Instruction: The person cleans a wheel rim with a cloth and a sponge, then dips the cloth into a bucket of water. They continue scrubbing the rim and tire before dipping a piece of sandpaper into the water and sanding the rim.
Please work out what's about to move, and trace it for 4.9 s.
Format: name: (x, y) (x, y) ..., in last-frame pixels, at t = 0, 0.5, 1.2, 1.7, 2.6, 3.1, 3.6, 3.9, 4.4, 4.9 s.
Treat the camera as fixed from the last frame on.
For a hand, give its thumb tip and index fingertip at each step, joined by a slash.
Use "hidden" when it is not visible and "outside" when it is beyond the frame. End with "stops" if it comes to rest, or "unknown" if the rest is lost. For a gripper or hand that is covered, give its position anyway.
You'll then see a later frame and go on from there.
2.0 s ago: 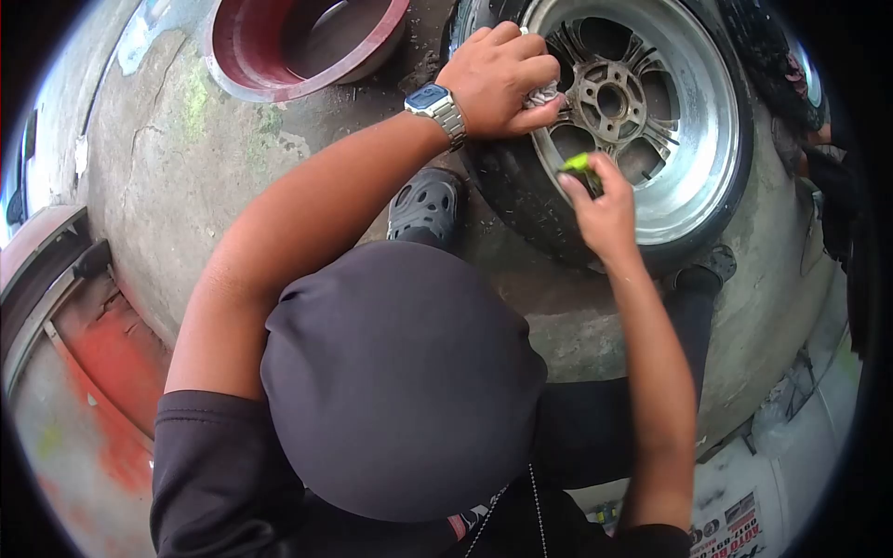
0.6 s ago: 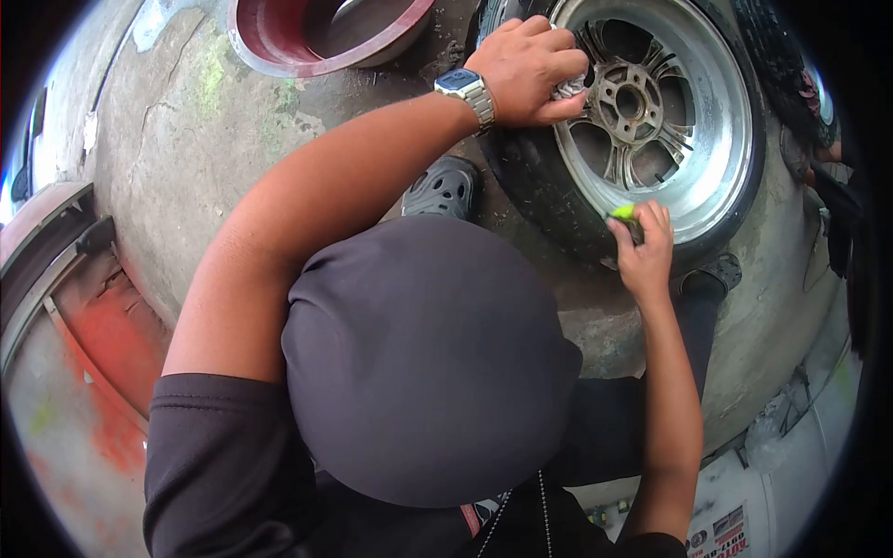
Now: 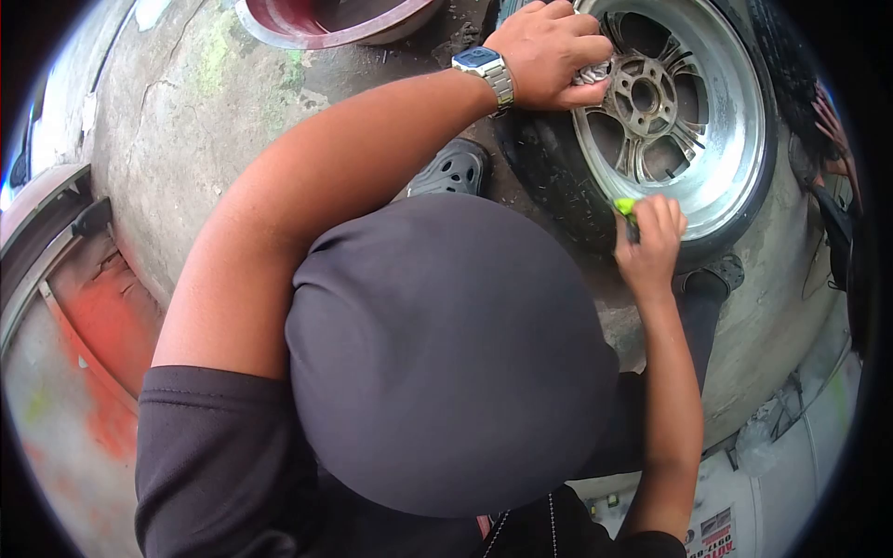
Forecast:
white cloth rag: (592, 73) (592, 74) (588, 51) (584, 37) (587, 43) stops
neon green sponge with dark sandpaper: (628, 213) (617, 195) (636, 205) (606, 150) (631, 213) (607, 168) (645, 222) (629, 199) (651, 219) (620, 170)
left hand: (599, 91)/(594, 58) (602, 93)/(597, 59) (599, 66)/(590, 29) (600, 46)/(584, 13) (598, 56)/(587, 19) stops
right hand: (621, 214)/(631, 211) (612, 197)/(619, 190) (618, 205)/(632, 203) (592, 161)/(607, 159) (623, 215)/(633, 210) (597, 179)/(611, 174) (629, 217)/(641, 214) (617, 203)/(629, 197) (641, 219)/(650, 217) (604, 176)/(619, 173)

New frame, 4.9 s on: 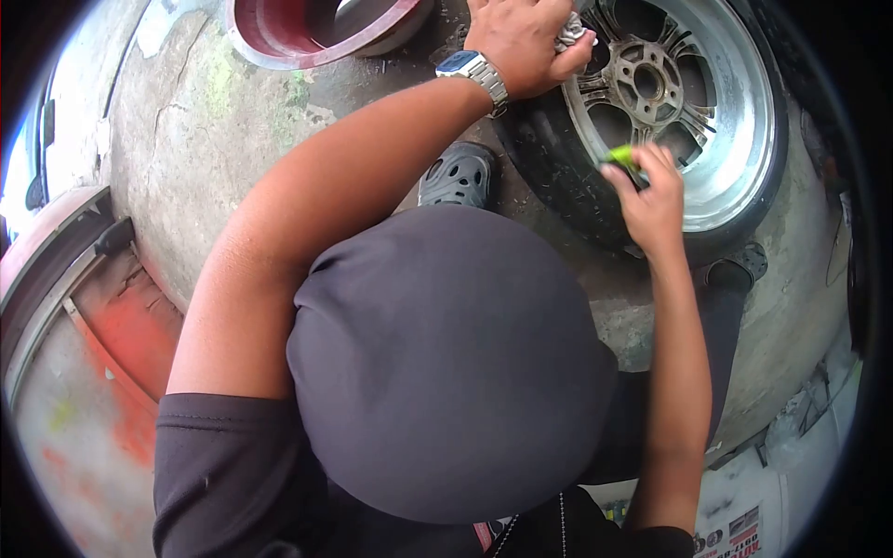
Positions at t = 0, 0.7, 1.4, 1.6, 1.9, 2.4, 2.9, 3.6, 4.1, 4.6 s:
car wheel with silver rim and black tire: (645, 95) (655, 113) (653, 114) (654, 115) (657, 121) (656, 125) (652, 121) (647, 121) stops
neon green sponge with dark sandpaper: (624, 160) (631, 175) (643, 192) (611, 137) (603, 119) (627, 166) (677, 215) (671, 213) (631, 179) (642, 196)
right hand: (607, 169)/(623, 164) (611, 181)/(627, 176) (624, 195)/(639, 189) (597, 154)/(613, 144) (584, 126)/(604, 120) (615, 178)/(630, 170) (661, 219)/(671, 210) (655, 220)/(668, 210) (616, 188)/(631, 181) (630, 203)/(645, 196)

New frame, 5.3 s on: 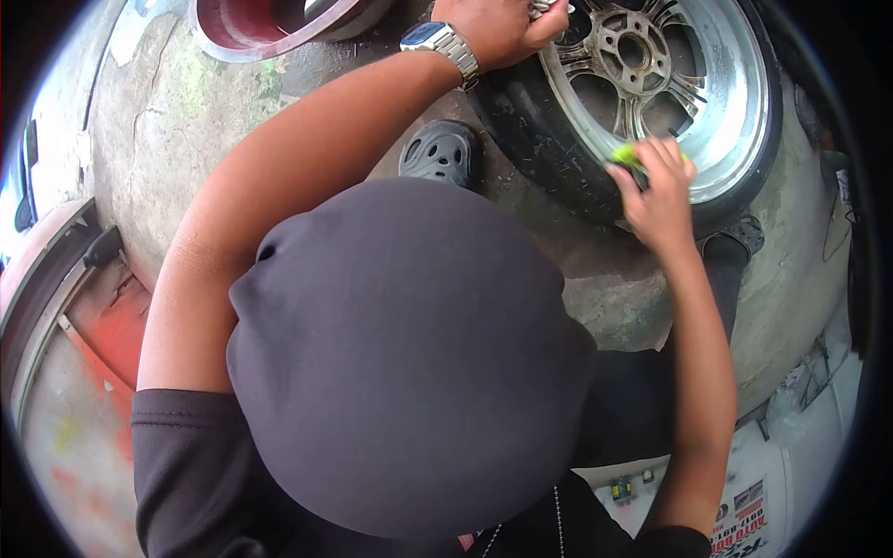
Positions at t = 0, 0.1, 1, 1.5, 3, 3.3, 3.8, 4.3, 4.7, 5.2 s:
car wheel with silver rim and black tire: (628, 77) (627, 75) (634, 70) (625, 68) (617, 62) (625, 56) (635, 52) (633, 52) (636, 46) (636, 41)
white cloth rag: (540, 7) (541, 6) (544, 2) hidden (304, 6) outside outside outside (673, 109) (633, 132)
neon green sponge with dark sandpaper: (628, 159) (661, 188) (651, 171) (746, 179) (736, 188) (739, 184) (746, 180) (746, 182) (684, 167) (680, 157)
left hand: (556, 11)/outside (557, 8)/outside (556, 10)/outside (645, 135)/(626, 114) outside outside (330, 6)/outside outside (663, 130)/(671, 101) (601, 124)/(624, 109)
right hand: (613, 170)/(629, 159) (643, 193)/(659, 185) (634, 173)/(648, 168) (741, 176)/(748, 181) (720, 172)/(740, 183) (735, 181)/(742, 183) (749, 189)/(750, 186) (749, 189)/(749, 186) (683, 192)/(691, 170) (675, 191)/(684, 158)

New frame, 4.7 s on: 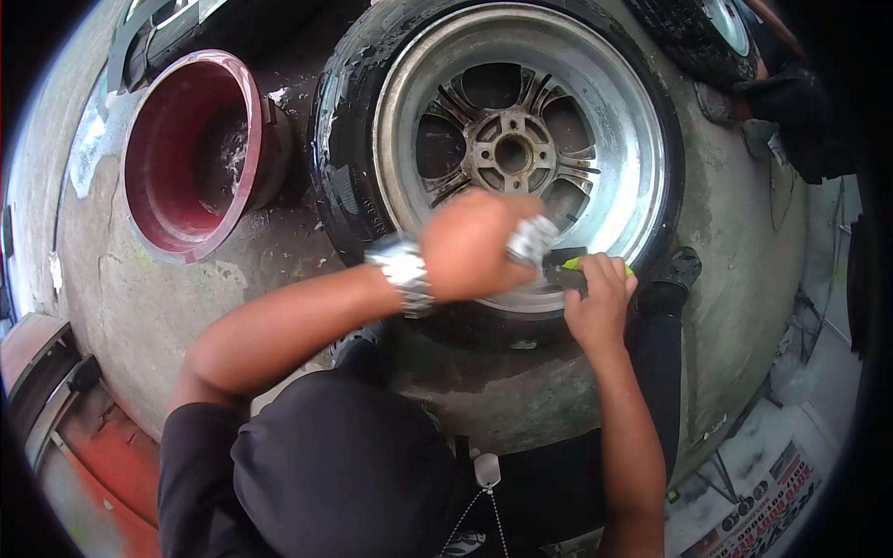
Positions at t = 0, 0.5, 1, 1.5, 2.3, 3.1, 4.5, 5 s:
car wheel with silver rim and black tire: (505, 159) (498, 162) (475, 161) (462, 162) (469, 157) (466, 158) (455, 162) (457, 167)
white cloth rag: (530, 240) (501, 269) (479, 256) (474, 257) (463, 257) (466, 255) (472, 253) (473, 251)
neon green sponge with dark sandpaper: (572, 268) (564, 263) (530, 265) (567, 284) (501, 268) (567, 234) (531, 244) (539, 240)
left hand: (522, 267)/(528, 232) (471, 270)/(488, 250) (457, 262)/(470, 232) (451, 263)/(465, 231) (444, 254)/(464, 222) (445, 257)/(461, 223) (449, 244)/(458, 222) (457, 250)/(467, 228)
right hand: (577, 292)/(579, 269) (565, 298)/(568, 264) (508, 293)/(506, 276) (552, 325)/(563, 298) (474, 285)/(476, 280) (555, 259)/(551, 256) (503, 271)/(507, 269) (524, 270)/(514, 267)

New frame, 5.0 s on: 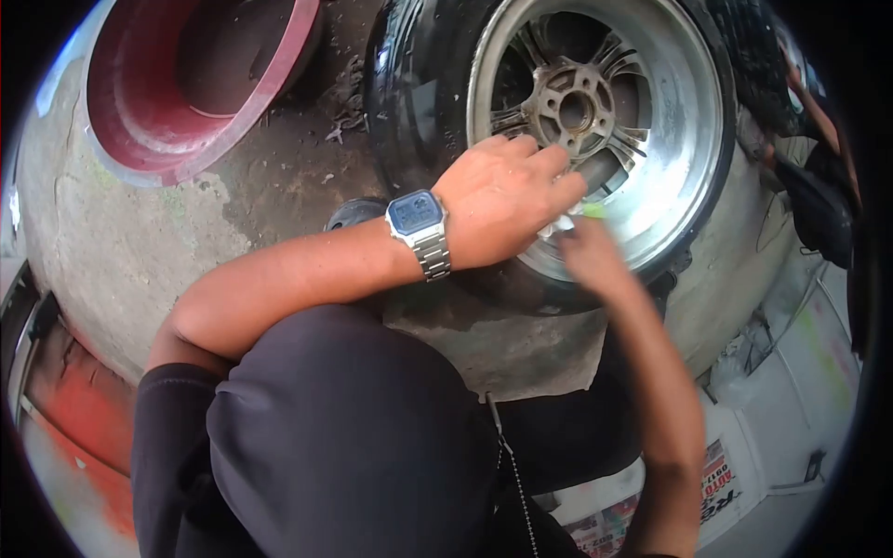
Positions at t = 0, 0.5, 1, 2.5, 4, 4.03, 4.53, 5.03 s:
car wheel with silver rim and black tire: (564, 126) (560, 122) (571, 130) (584, 118) (583, 115) (585, 114) (748, 191) (760, 332)
white cloth rag: (558, 223) (554, 223) (567, 215) (484, 10) (363, 158) (367, 169) hidden hidden
neon green sponge with dark sandpaper: (590, 212) (604, 230) (565, 245) (639, 233) hidden hidden hidden hidden
left hand: (535, 215)/(561, 199) (527, 215)/(555, 190) (535, 215)/(562, 189) (531, 26)/outside (359, 72)/(388, 80) (361, 73)/(388, 82) unknown
right hand: (569, 238)/(557, 230) (603, 253)/(597, 245) (552, 271)/(552, 258) (641, 251)/(639, 232) (520, 151)/(509, 173) (526, 155)/(512, 176) (662, 179)/(648, 148) (724, 236)/(700, 207)

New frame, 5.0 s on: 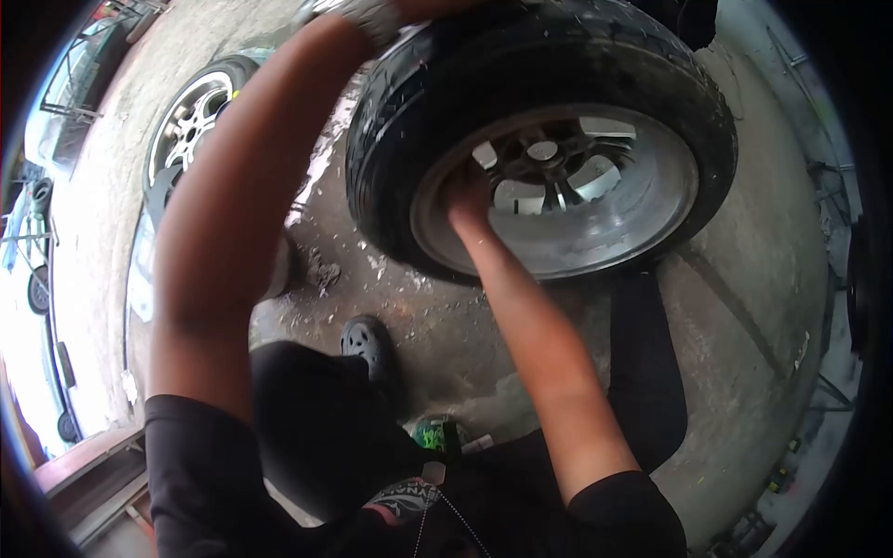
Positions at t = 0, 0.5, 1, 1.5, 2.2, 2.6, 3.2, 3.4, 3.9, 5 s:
car wheel with silver rim and black tire: (541, 145) (567, 230) (448, 229) (389, 220) (422, 209) (353, 253) (356, 232) (354, 235) (365, 251) (489, 239)
white cloth rag: hidden hidden hidden hidden hidden hidden hidden (247, 313) (265, 251) (261, 288)
neon green sponge with dark sandpaper: hidden (799, 221) (719, 151) (616, 0) (665, 18) (613, 248) (402, 263) (456, 214) (440, 260) (402, 260)
left hand: outside (585, 52)/(556, 26) (252, 117)/(267, 88) (241, 104)/(239, 86) (294, 178)/(255, 144) (234, 149)/(216, 140) (242, 166)/(212, 147) (252, 184)/(214, 154) (330, 236)/(258, 168) (320, 318)/(276, 175)
right hand: (459, 157)/(450, 164) (810, 249)/(788, 230) (733, 157)/(703, 146) (618, 1)/(628, 10) (675, 22)/(675, 12) (614, 244)/(618, 231) (406, 283)/(400, 264) (437, 247)/(434, 231) (425, 284)/(416, 278) (389, 283)/(382, 272)

